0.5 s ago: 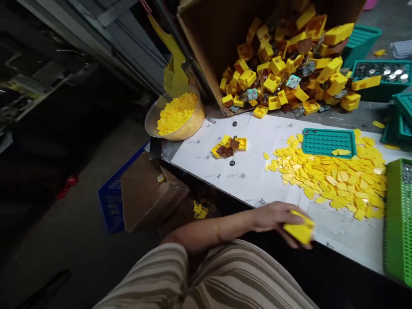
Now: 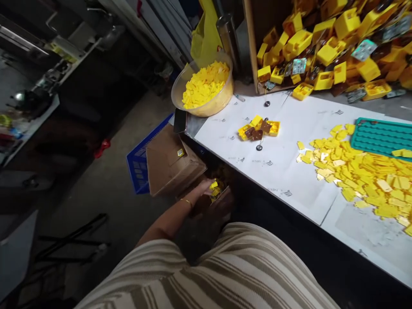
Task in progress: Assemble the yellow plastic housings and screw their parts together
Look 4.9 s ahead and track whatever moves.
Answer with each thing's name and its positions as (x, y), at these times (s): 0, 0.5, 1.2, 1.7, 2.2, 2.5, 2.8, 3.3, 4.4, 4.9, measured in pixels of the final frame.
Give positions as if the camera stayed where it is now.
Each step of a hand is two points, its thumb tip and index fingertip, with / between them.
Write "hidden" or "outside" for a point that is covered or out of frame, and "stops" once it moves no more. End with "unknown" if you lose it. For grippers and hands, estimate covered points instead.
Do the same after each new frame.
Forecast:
yellow plastic housing with wired parts: (246, 133) (246, 133) (296, 148) (277, 160) (268, 159) (253, 136) (255, 123) (277, 138) (265, 139) (266, 143)
yellow plastic housing with wired parts: (257, 124) (257, 124) (249, 129) (245, 132) stops
yellow plastic housing with wired parts: (273, 128) (273, 128) (273, 128) (273, 128) (294, 118) (309, 119) (315, 115) (314, 120) (293, 136) (298, 125)

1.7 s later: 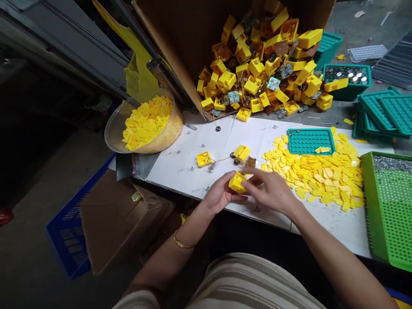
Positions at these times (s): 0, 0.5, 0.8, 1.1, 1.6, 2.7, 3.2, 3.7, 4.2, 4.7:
yellow plastic housing with wired parts: (238, 183) (229, 183) (208, 167) (206, 154) (230, 164) (221, 166) (223, 169) (229, 173) (240, 181) (244, 207)
yellow plastic housing with wired parts: (242, 154) (241, 140) (250, 141) (255, 137) (253, 143) (247, 154) (248, 142) (247, 147) (243, 146) (243, 146)
left hand: (236, 172)/(243, 173) (229, 172)/(238, 178) (209, 156)/(220, 162) (200, 148)/(216, 147) (226, 155)/(240, 156) (217, 157)/(232, 162) (220, 160)/(233, 163) (231, 165)/(232, 165) (246, 179)/(246, 162) (251, 199)/(269, 191)

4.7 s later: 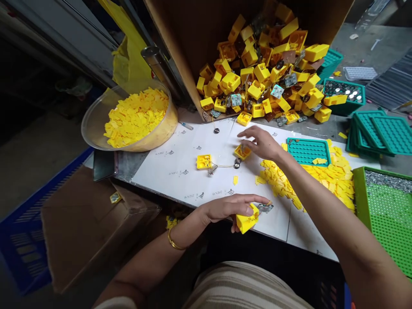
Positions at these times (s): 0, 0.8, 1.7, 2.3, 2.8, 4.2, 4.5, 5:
yellow plastic housing with wired parts: (247, 219) (264, 211) (275, 211) (274, 213) (282, 204) (287, 231) (284, 242) (278, 229)
small circuit board with wired speaker: (265, 206) (278, 205) (282, 204) (282, 205) (288, 190) (301, 214) (309, 219) (302, 220)
left hand: (254, 210)/(270, 201) (265, 199)/(275, 204) (279, 211)/(277, 206) (274, 211)/(278, 211) (283, 206)/(287, 198) (302, 246)/(301, 232) (303, 246)/(299, 245) (288, 231)/(294, 228)
right hand: (245, 139)/(238, 137) (296, 207)/(286, 201) (297, 224)/(294, 216) (297, 218)/(297, 215) (306, 216)/(302, 212) (301, 215)/(288, 203) (307, 223)/(298, 211) (310, 218)/(299, 213)

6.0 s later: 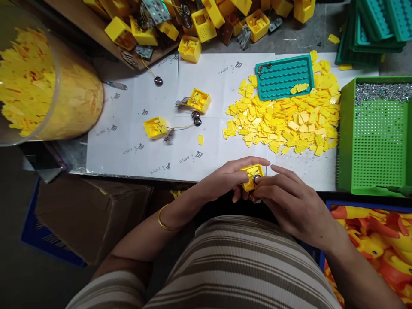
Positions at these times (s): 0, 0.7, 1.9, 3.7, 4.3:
yellow plastic housing with wired parts: (252, 177) (253, 179) (258, 177) (250, 180) (299, 172)
small circuit board with wired speaker: (257, 196) hidden (262, 191) (250, 181) (300, 174)
left hand: (251, 182)/(269, 164) (253, 178)/(269, 172) (254, 177)/(269, 160) (254, 181)/(265, 165) (310, 177)/(303, 168)
right hand: (268, 198)/(253, 197) (270, 203)/(253, 203) (271, 193)/(267, 188) (260, 178)/(250, 174) outside

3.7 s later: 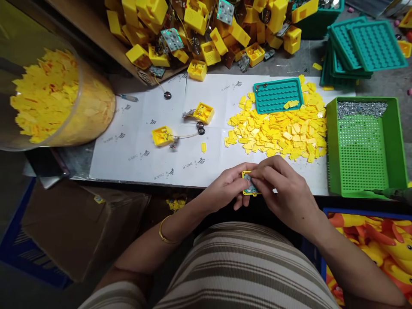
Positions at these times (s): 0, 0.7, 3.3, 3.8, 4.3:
yellow plastic housing with wired parts: (250, 183) (294, 176) (309, 173) (291, 171) (279, 174)
small circuit board with wired speaker: (250, 184) (295, 178) (310, 174) (291, 174) hidden
left hand: (253, 184)/(263, 170) (303, 180)/(297, 173) (318, 178)/(316, 181) (292, 159)/(297, 164) (283, 182)/(282, 162)
right hand: (259, 180)/(250, 177) outside (409, 163)/(390, 173) outside unknown

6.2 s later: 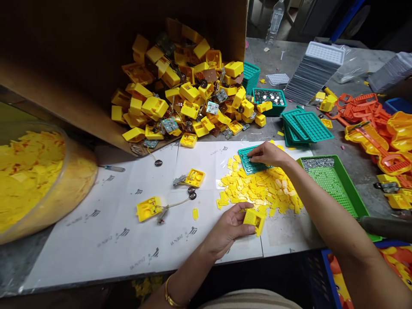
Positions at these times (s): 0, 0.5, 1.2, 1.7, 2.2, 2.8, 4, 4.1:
yellow plastic housing with wired parts: (254, 221) (254, 220) (235, 201) (238, 205) (239, 205) (239, 206) (246, 220) (246, 218)
left hand: (259, 231)/(252, 209) (259, 229)/(253, 208) (243, 207)/(230, 196) (249, 210)/(237, 198) (250, 210)/(236, 200) (248, 214)/(236, 200) (253, 224)/(248, 206) (252, 224)/(247, 206)
right hand: (252, 160)/(247, 159) (251, 158)/(243, 156) (244, 173)/(243, 174) (247, 202)/(246, 202) (246, 202)/(245, 205) (245, 204)/(245, 208) (255, 218)/(252, 219) (254, 216)/(254, 216)

